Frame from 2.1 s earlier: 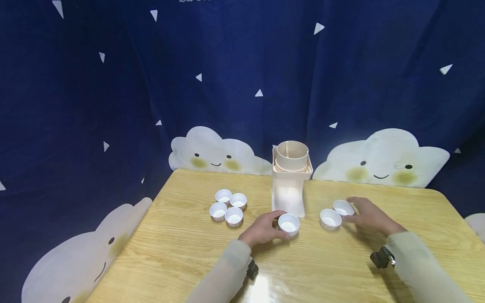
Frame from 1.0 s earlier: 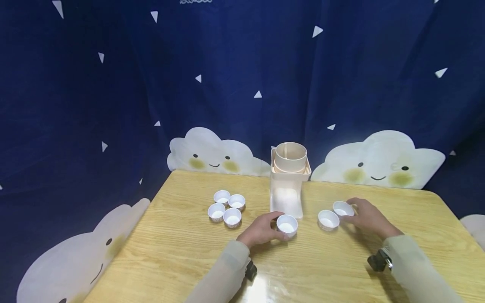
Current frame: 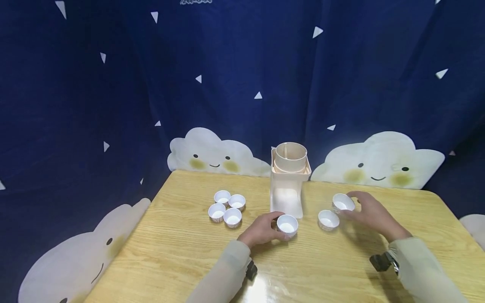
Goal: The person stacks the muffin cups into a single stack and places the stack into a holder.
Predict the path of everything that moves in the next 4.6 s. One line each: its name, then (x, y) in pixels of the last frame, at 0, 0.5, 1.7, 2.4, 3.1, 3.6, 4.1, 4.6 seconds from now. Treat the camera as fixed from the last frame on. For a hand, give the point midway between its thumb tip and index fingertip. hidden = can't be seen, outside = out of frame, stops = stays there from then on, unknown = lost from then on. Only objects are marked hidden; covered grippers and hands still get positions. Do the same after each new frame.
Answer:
white muffin cup: (343, 204) (336, 203) (311, 208) (300, 214) (292, 218) (290, 219) stops
right hand: (345, 204) (337, 203) (314, 208) (303, 213) (295, 218) stops

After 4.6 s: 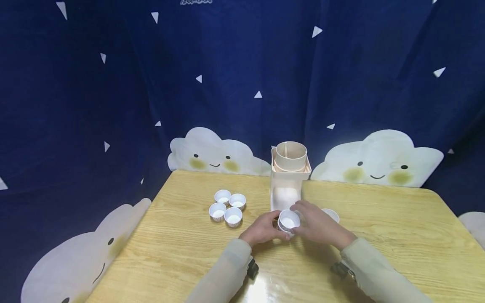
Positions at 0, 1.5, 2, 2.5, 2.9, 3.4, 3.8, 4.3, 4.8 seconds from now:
right hand: (293, 219) (320, 206) (326, 212) (328, 215) (329, 217) (329, 219) (330, 219) (330, 219) (326, 215)

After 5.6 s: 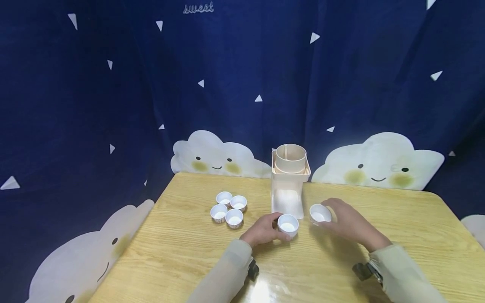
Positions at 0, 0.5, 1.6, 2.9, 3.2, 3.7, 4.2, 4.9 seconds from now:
white muffin cup: (321, 215) (309, 214) (293, 217) (289, 221) stops
left hand: (292, 229) (291, 229) (292, 229) (291, 230) (291, 230) (291, 230) (291, 228) (275, 222)
right hand: (321, 215) (311, 214) (295, 216) (292, 221) (292, 220) (295, 218) (299, 220) (305, 221)

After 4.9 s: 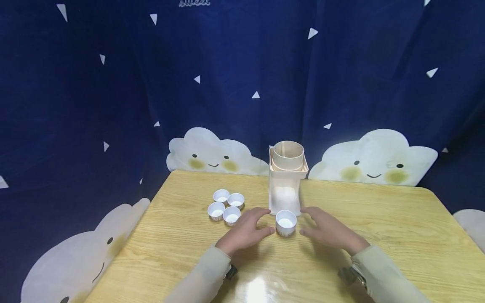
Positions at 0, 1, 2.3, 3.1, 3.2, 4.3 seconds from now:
left hand: (273, 219) (260, 232) (234, 221) (214, 208) (215, 208) (217, 210)
right hand: (303, 219) (285, 219) stops

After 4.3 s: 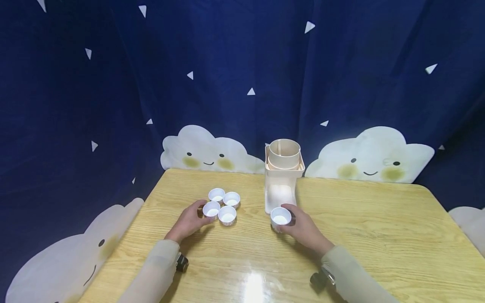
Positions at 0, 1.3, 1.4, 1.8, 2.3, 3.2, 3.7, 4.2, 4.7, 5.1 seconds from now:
white muffin cup: (211, 210) (204, 214) (203, 213) (203, 209) (220, 201) (259, 193) (274, 203) (278, 208) (279, 212) (279, 213)
left hand: (212, 210) (208, 214) (207, 213) (206, 208) (224, 199) (263, 192) (277, 201) (280, 206) (282, 212) (281, 212)

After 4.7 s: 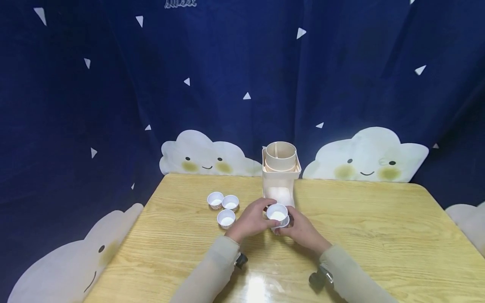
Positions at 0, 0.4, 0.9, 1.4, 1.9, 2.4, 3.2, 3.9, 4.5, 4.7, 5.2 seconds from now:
left hand: (280, 213) (279, 214) (279, 213) (273, 209) (262, 206) (243, 204) (230, 213) (231, 220) (232, 220) stops

